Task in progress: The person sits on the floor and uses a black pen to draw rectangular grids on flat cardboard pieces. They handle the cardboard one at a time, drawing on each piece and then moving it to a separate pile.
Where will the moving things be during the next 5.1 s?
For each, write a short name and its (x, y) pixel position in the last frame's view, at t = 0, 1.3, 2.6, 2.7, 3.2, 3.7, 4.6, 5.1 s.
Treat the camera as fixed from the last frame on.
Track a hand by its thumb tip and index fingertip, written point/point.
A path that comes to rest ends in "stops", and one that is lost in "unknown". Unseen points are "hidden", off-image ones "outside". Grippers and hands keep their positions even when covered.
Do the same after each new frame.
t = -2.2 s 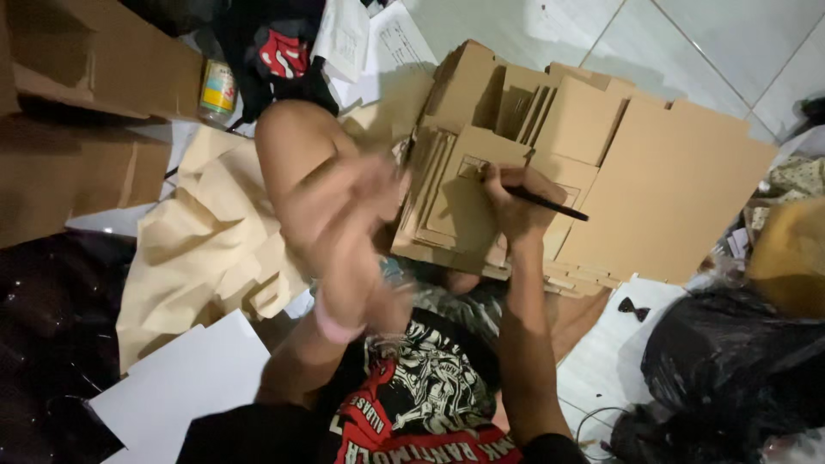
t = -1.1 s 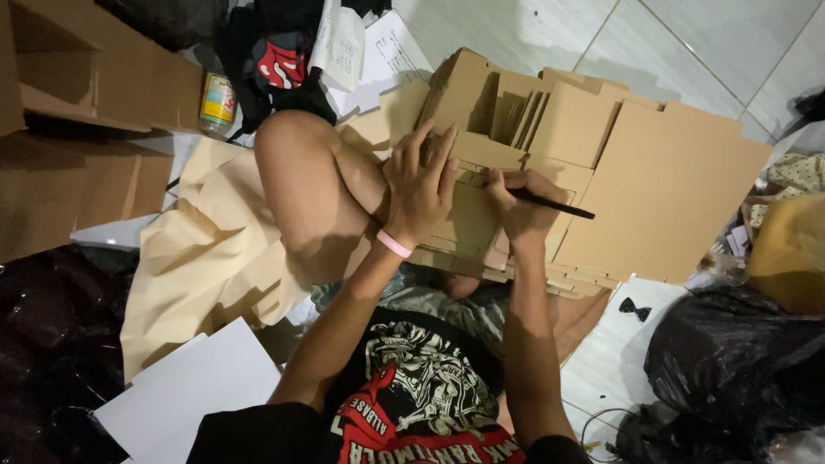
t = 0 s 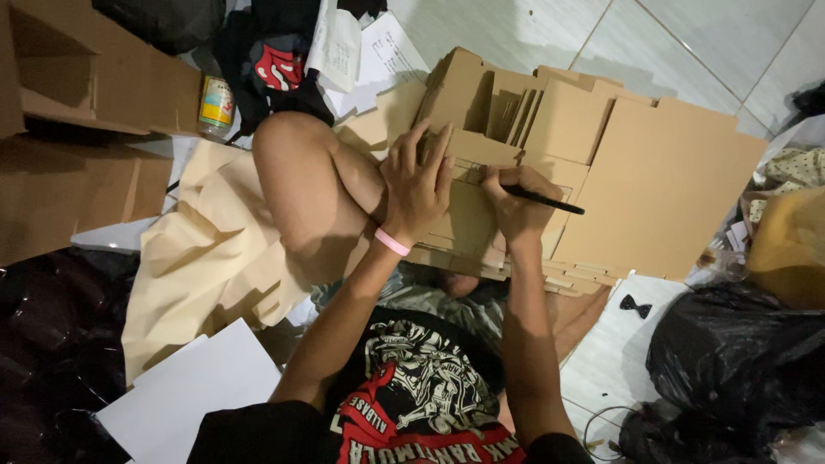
black pen: (539, 198) (571, 232) (626, 249) (643, 255) (672, 298) (623, 279) (592, 256) (600, 237)
flat cardboard pieces with drawn grids: (632, 187) (632, 187) (632, 187) (632, 187) (788, 282) (740, 267) (714, 225) (714, 225)
stack of flat cardboard blanks: (494, 164) (494, 164) (494, 164) (494, 164) (605, 229) (571, 218) (535, 194) (548, 176)
left hand: (450, 160)/(448, 125) (480, 187)/(480, 156) (505, 215)/(519, 188) (509, 227)/(524, 199) (605, 271)/(570, 215) (553, 274)/(551, 230) (510, 239)/(515, 208) (522, 219)/(526, 190)
right hand: (492, 167)/(499, 180) (530, 198)/(534, 211) (577, 217)/(582, 231) (595, 222)/(601, 240) (626, 256)/(629, 272) (581, 247)/(586, 257) (550, 223)/(555, 233) (560, 205)/(565, 214)

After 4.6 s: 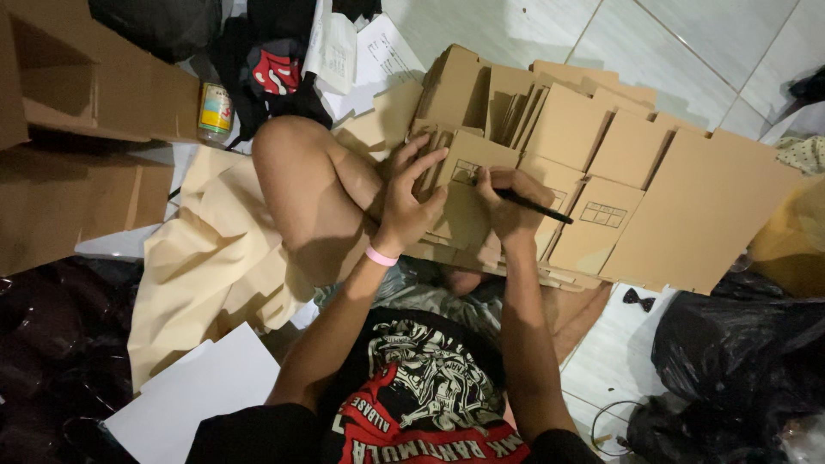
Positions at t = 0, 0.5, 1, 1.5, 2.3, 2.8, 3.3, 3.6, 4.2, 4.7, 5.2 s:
black pen: (528, 204) (539, 186) (560, 172) (564, 167) (575, 163) (587, 165) (579, 162) (591, 175) (610, 169) (613, 170) (654, 216)
flat cardboard pieces with drawn grids: (670, 206) (670, 206) (670, 206) (670, 206) (670, 206) (670, 206) (670, 206) (670, 206) (670, 206) (670, 206) (737, 213)
stack of flat cardboard blanks: (498, 161) (513, 148) (513, 148) (513, 148) (513, 148) (513, 148) (513, 148) (513, 148) (513, 148) (513, 148) (538, 161)
left hand: (443, 191)/(444, 154) (458, 170)/(459, 137) (476, 158)/(479, 125) (480, 154)/(482, 121) (489, 152)/(490, 120) (495, 155)/(496, 123) (496, 150)/(496, 118) (498, 155)/(498, 124) (517, 151)/(514, 121) (505, 156)/(516, 123) (554, 192)/(551, 137)
right hand: (483, 169)/(489, 181) (497, 152)/(503, 162) (517, 140)/(523, 150) (522, 138)/(528, 147) (533, 135)/(538, 143) (540, 139)/(544, 147) (541, 134)/(546, 144) (550, 143)/(555, 154) (567, 140)/(571, 148) (568, 143)/(572, 151) (606, 181)/(608, 197)

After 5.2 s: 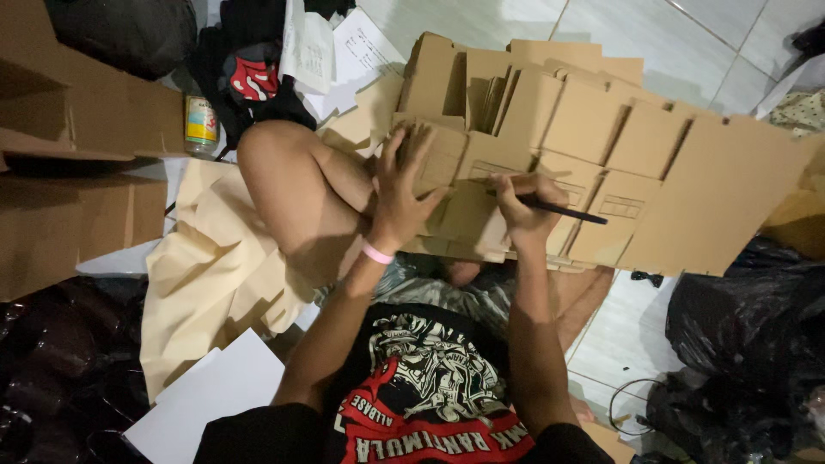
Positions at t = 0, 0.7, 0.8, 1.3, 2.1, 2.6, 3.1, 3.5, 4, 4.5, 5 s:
black pen: (557, 209) (544, 215) (543, 217) (545, 211) (514, 174) (522, 176) (520, 177) (512, 193) (510, 188) (508, 188) (517, 189)
flat cardboard pieces with drawn grids: (686, 191) (686, 203) (694, 198) (703, 203) stops
left hand: (449, 190)/(428, 132) (447, 190)/(380, 115) (455, 182)/(388, 113) (484, 191)/(429, 131) (460, 182)/(405, 116) (465, 184)/(408, 118) (465, 186)/(409, 122) (464, 189)/(406, 125) (459, 188)/(404, 123) (457, 195)/(404, 128) (463, 190)/(405, 128)
right hand: (503, 173)/(508, 191) (492, 170)/(499, 190) (491, 173)/(497, 192) (499, 166)/(503, 177) (467, 131)/(472, 146) (475, 134)/(479, 148) (476, 137)/(478, 151) (466, 152)/(471, 163) (462, 148)/(467, 161) (463, 151)/(467, 164) (468, 151)/(473, 164)

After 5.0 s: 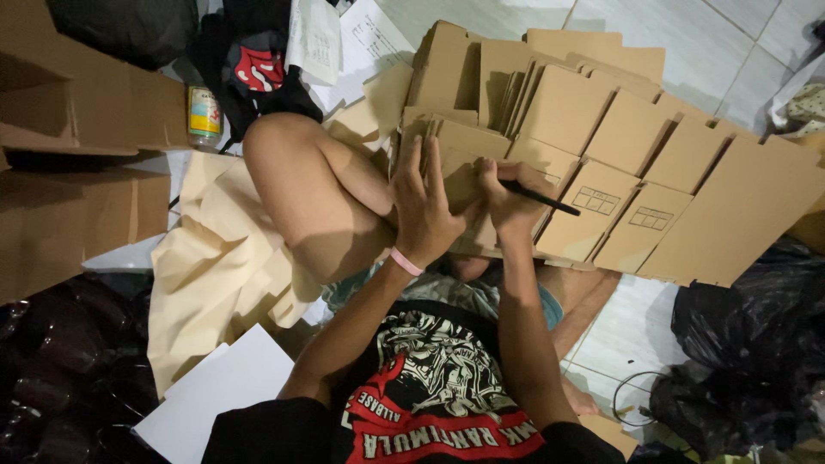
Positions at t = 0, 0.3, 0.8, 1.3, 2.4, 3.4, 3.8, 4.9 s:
black pen: (535, 197) (530, 198) (534, 198) (537, 197) (662, 265) (778, 332) (701, 288) (664, 252)
flat cardboard pieces with drawn grids: (709, 206) (709, 206) (709, 206) (709, 206) (709, 206) (685, 268) (607, 235) (626, 196)
left hand: (482, 198)/(429, 139) (480, 198)/(430, 140) (480, 198)/(431, 140) (480, 200)/(431, 142) (513, 217)/(463, 156) (558, 228)/(528, 201) (555, 246)/(524, 211) (533, 208)/(516, 161)
right hand: (487, 160)/(491, 172) (487, 159)/(491, 173) (490, 161)/(494, 172) (491, 164)/(496, 174) (636, 213)/(631, 220) (770, 297)/(755, 302) (688, 268)/(681, 265) (699, 252)/(702, 233)

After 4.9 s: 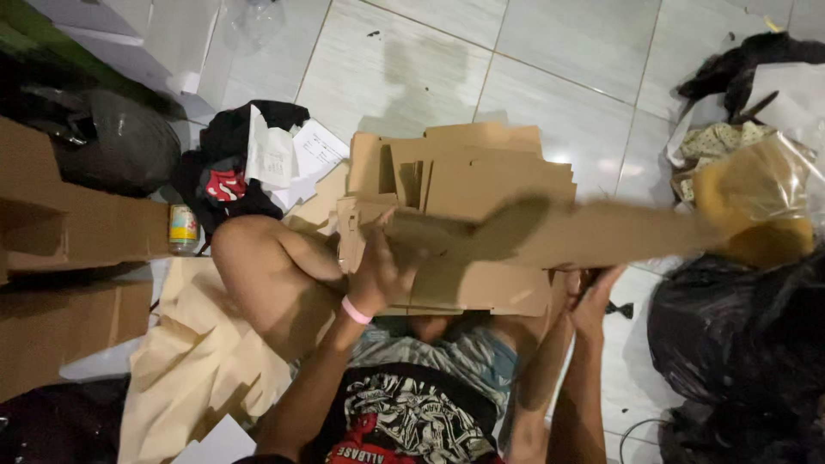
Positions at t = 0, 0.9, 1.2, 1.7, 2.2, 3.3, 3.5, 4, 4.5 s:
black pen: (586, 278) (559, 272) (584, 250) (560, 229) (557, 222) (485, 241) (474, 231) (452, 219) (452, 218)
flat cardboard pieces with drawn grids: (561, 235) (614, 125) stops
stack of flat cardboard blanks: (462, 206) (465, 233) (470, 218) (451, 210) (453, 208) (433, 210) (447, 201) (445, 185) (455, 182)
left hand: (420, 249)/(394, 207) (400, 286)/(351, 258) (412, 273)/(363, 245) (390, 271)/(336, 241) (379, 266)/(333, 239) (360, 253)/(345, 231) (377, 235)/(366, 219) (390, 230)/(366, 206) (394, 230)/(372, 206)
right hand: (615, 271)/(618, 253) (556, 245)/(546, 248) (566, 229)/(566, 223) (539, 211)/(545, 195) (537, 203)/(540, 208) (460, 216)/(445, 213) (431, 215)/(435, 207) (407, 198)/(417, 206) (410, 193)/(420, 203)

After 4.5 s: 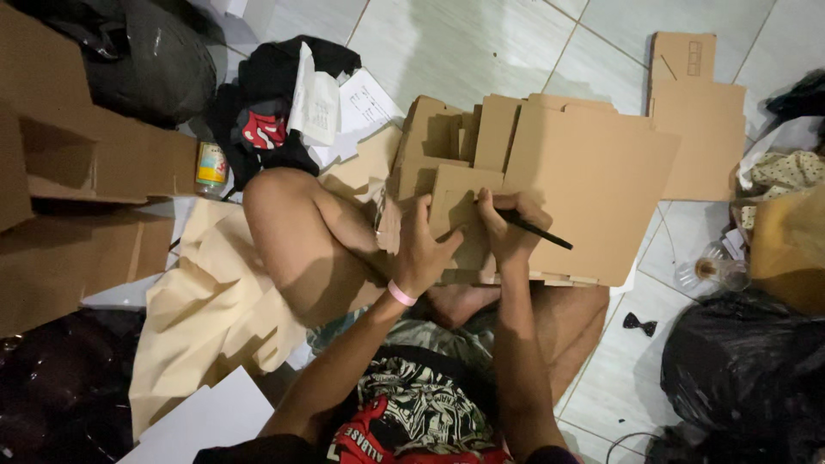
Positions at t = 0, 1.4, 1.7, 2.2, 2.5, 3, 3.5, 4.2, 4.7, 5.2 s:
black pen: (530, 228) (534, 225) (529, 238) (526, 235) (521, 235) (524, 238) (522, 235) (517, 231) (539, 201) (521, 229)
left hand: (462, 230)/(442, 198) (464, 232)/(440, 197) (463, 232)/(441, 198) (461, 230)/(438, 193) (460, 231)/(438, 195) (461, 231)/(438, 196) (459, 229)/(436, 194) (455, 228)/(432, 195) (454, 205)/(428, 171) (457, 230)/(427, 190)
right hand: (486, 190)/(494, 203) (490, 193)/(494, 203) (486, 202)/(491, 212) (482, 197)/(486, 208) (480, 200)/(485, 211) (480, 201)/(485, 211) (480, 198)/(482, 206) (484, 201)/(486, 211) (503, 172)/(506, 188) (480, 196)/(485, 204)

